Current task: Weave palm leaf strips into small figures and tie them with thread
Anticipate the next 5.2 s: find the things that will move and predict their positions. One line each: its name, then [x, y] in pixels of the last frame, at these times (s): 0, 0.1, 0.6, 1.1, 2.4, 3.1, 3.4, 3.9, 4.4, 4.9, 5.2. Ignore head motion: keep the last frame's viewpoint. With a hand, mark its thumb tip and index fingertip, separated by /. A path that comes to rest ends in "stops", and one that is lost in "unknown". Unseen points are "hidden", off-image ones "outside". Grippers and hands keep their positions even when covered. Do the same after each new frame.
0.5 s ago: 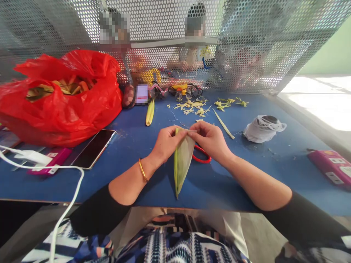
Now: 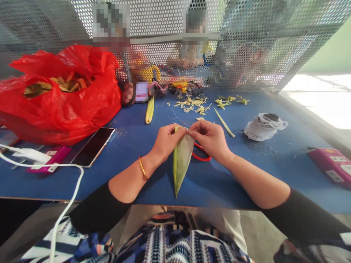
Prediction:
pale green palm leaf: [182, 156] [183, 155] [183, 150] [180, 150] [179, 151] [174, 148] [171, 143] [170, 143] [178, 151] [183, 152] [183, 153]
wide pale leaf strip: hidden hidden hidden hidden hidden hidden [191, 192] [204, 131] hidden hidden hidden
left hand: [188, 129]/[184, 137] [188, 127]/[185, 135] [188, 126]/[187, 134] [190, 125]/[187, 133] [181, 123]/[180, 132] [175, 121]/[174, 130] [170, 119]/[171, 128] [170, 119]/[169, 126] [186, 126]/[186, 133] [190, 129]/[189, 134] [195, 136]/[190, 134]
right hand: [188, 131]/[191, 134] [186, 131]/[191, 131] [189, 130]/[194, 135] [189, 131]/[193, 136] [187, 138]/[189, 142] [188, 146]/[181, 149] [190, 178]/[179, 179] [202, 122]/[205, 128] [196, 125]/[197, 125] [191, 128]/[194, 132] [192, 128]/[195, 132]

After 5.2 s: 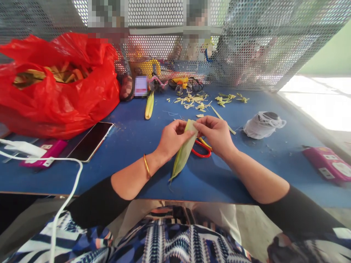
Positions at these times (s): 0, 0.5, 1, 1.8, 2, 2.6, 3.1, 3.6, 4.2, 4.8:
pale green palm leaf: [184, 148] [186, 153] [189, 157] [188, 158] [187, 157] [188, 157] [189, 157] [187, 156] [190, 154] [188, 151]
left hand: [196, 132]/[191, 130] [193, 126]/[190, 132] [191, 128]/[191, 131] [190, 127]/[189, 131] [191, 126]/[189, 131] [191, 126]/[190, 131] [191, 127]/[191, 132] [190, 125]/[189, 131] [190, 125]/[188, 128] [188, 124]/[186, 129]
right hand: [193, 124]/[196, 128] [190, 127]/[195, 131] [191, 129]/[193, 131] [188, 130]/[193, 133] [190, 131]/[193, 134] [190, 128]/[193, 131] [193, 128]/[195, 132] [187, 130]/[193, 132] [186, 129]/[194, 133] [185, 132]/[192, 135]

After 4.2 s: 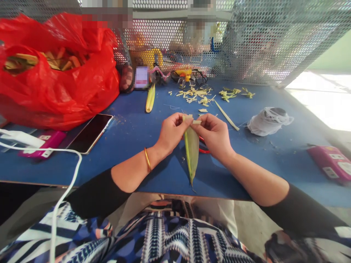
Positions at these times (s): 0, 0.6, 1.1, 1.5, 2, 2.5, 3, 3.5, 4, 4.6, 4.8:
pale green palm leaf: [192, 149] [190, 146] [189, 142] [183, 135] [172, 124] [183, 136] [188, 147] [188, 144] [194, 149] stops
thin pale leaf strip: hidden hidden hidden [197, 142] [256, 175] [208, 119] hidden hidden hidden hidden hidden
left hand: [193, 119]/[191, 122] [190, 118]/[188, 123] [187, 116]/[186, 124] [181, 113]/[180, 122] [169, 109]/[171, 116] [186, 115]/[186, 123] [205, 132]/[191, 132] [195, 124]/[194, 128] stops
right hand: [189, 123]/[197, 127] [188, 126]/[195, 130] [186, 131]/[191, 129] [193, 131]/[193, 137] [240, 141]/[233, 145] [209, 112]/[211, 113] [193, 121]/[201, 128] [194, 122]/[199, 127] [194, 124]/[198, 126] stops

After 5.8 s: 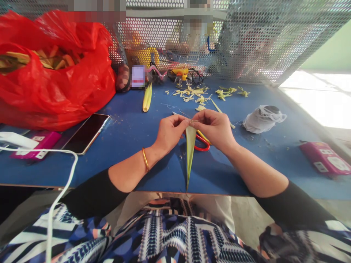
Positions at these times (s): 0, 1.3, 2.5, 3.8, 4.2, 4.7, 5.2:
pale green palm leaf: [190, 148] [191, 142] [189, 136] [186, 125] [184, 120] [172, 108] [179, 112]
narrow green leaf strip: hidden hidden hidden hidden hidden [238, 110] [202, 96]
left hand: [190, 121]/[190, 125] [188, 119]/[188, 123] [186, 119]/[187, 125] [185, 120]/[186, 125] [188, 121]/[188, 125] [181, 116]/[182, 121] [186, 118]/[185, 124]
right hand: [190, 123]/[193, 125] [188, 124]/[196, 127] [188, 125]/[194, 127] [189, 123]/[194, 127] [189, 124]/[192, 127] [198, 121]/[202, 124] [193, 118]/[200, 124]

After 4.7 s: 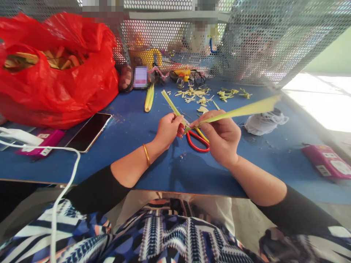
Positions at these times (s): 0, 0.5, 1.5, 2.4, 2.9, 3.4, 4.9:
pale green palm leaf: [174, 109] [180, 113] [183, 120] [181, 107] [188, 105] [176, 105] [190, 118]
thin pale leaf strip: hidden hidden hidden [208, 115] [208, 115] [208, 115] [198, 124]
narrow green leaf strip: [239, 112] [204, 98] hidden hidden hidden hidden hidden
left hand: [182, 117]/[183, 122] [188, 119]/[186, 124] [184, 110]/[190, 116] [188, 111]/[190, 117] [193, 114]/[192, 124] [180, 115]/[179, 121] [194, 124]/[205, 129]
right hand: [199, 122]/[203, 124] [194, 119]/[201, 125] [209, 110]/[199, 114] [185, 130]/[189, 138] [177, 134]/[185, 140] [214, 117]/[207, 117] [200, 113]/[204, 118]

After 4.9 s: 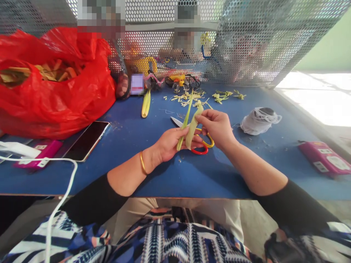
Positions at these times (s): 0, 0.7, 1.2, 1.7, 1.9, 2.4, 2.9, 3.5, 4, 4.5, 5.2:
pale green palm leaf: [185, 122] [189, 119] [168, 112] [169, 121] [173, 123] [181, 126] [182, 130] [189, 117] [195, 119] [192, 109] [199, 119]
wide pale leaf strip: hidden hidden [189, 122] [200, 110] [188, 127] [187, 126] [187, 134] [192, 120] hidden hidden hidden
thin pale leaf strip: [193, 127] [197, 113] hidden hidden hidden hidden hidden hidden hidden hidden hidden
left hand: [190, 128]/[201, 132] [192, 127]/[190, 136] [173, 119]/[178, 122] [173, 119]/[182, 121] [177, 122]/[186, 123] [187, 127]/[189, 133] [186, 129]/[193, 134] [190, 123]/[191, 137] [193, 123]/[187, 138] [183, 120]/[184, 130] [191, 125]/[184, 137]
right hand: [195, 116]/[199, 121] [191, 119]/[196, 125] [202, 124]/[194, 118] [200, 115]/[202, 118] [189, 124]/[193, 127] [183, 132]/[189, 135] [185, 128]/[191, 132] [187, 127]/[193, 130] [194, 118]/[199, 121] [204, 104]/[204, 114] [201, 110]/[205, 115]

